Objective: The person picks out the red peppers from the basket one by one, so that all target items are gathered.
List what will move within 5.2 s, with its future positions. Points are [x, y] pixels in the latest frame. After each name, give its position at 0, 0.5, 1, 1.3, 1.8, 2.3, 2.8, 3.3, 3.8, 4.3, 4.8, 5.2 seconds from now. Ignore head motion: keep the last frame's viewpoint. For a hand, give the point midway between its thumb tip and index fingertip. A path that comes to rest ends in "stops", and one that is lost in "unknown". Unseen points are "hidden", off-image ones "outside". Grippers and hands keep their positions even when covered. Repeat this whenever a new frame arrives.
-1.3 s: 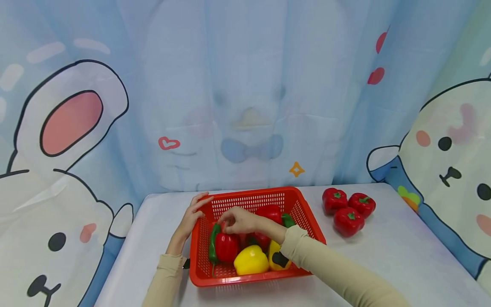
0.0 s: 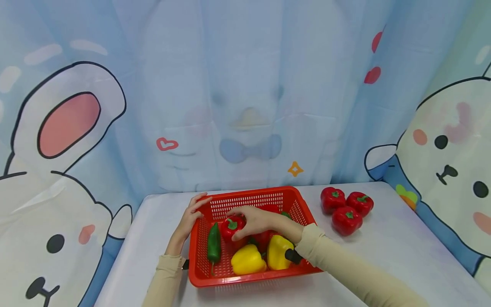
red bell pepper: [233, 229] [254, 211] [289, 204] [298, 203] [309, 204] [316, 204] [321, 204] [326, 205] [334, 206] [342, 206] [353, 208] [361, 208]
right hand: [243, 225] [264, 207] [298, 199] [308, 199] [319, 199] [327, 198] [333, 198] [337, 199] [345, 199] [354, 199] [364, 201] [372, 201]

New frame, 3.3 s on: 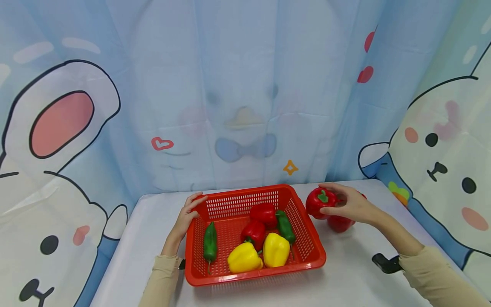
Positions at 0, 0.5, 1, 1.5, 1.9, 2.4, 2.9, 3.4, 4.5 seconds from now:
red bell pepper: [321, 203] [328, 203] [336, 204] [347, 205] [354, 205] [363, 207] [370, 211] [372, 216] [368, 229]
right hand: [332, 197] [339, 197] [347, 196] [358, 198] [365, 199] [373, 200] [380, 203] [382, 208] [377, 220]

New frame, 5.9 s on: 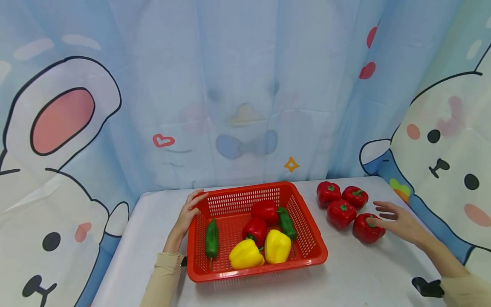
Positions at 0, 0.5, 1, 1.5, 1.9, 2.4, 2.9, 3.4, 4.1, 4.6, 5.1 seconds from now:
right hand: [380, 210] [369, 202] [354, 197] [342, 196] [335, 196] [329, 190] [314, 190] [299, 190] [283, 198] [284, 205] [277, 204]

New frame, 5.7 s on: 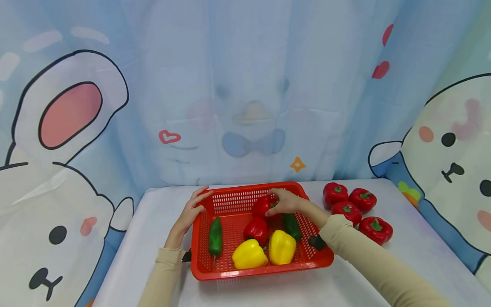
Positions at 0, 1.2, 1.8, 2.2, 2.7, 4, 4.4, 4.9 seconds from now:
red bell pepper: [265, 206] [268, 200] [283, 190] [297, 182] [331, 175] [397, 196] [394, 207] [390, 210]
right hand: [279, 203] [279, 196] [293, 187] [311, 178] [345, 173] [414, 191] [408, 201] [404, 205]

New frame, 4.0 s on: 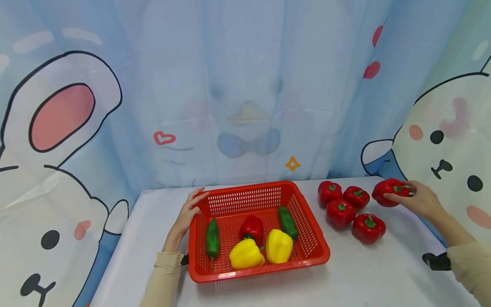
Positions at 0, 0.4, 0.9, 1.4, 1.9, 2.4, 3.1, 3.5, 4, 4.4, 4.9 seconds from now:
red bell pepper: [390, 193] [387, 204] [383, 207] [381, 208] stops
right hand: [405, 188] [400, 198] [396, 202] [394, 204] [392, 204] [393, 199] [388, 194] [385, 189] [373, 186] [361, 188] [346, 187]

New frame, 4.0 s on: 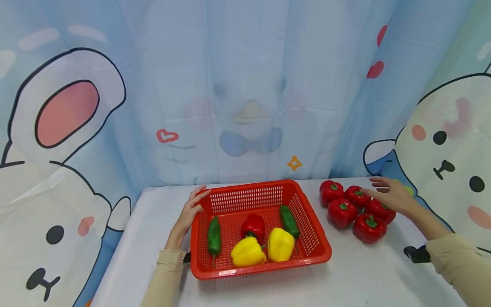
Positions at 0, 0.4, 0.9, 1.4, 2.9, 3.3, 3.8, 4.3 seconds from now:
right hand: [375, 186] [363, 188] [348, 186] [333, 187] [286, 195] [281, 198] [275, 216] [265, 220]

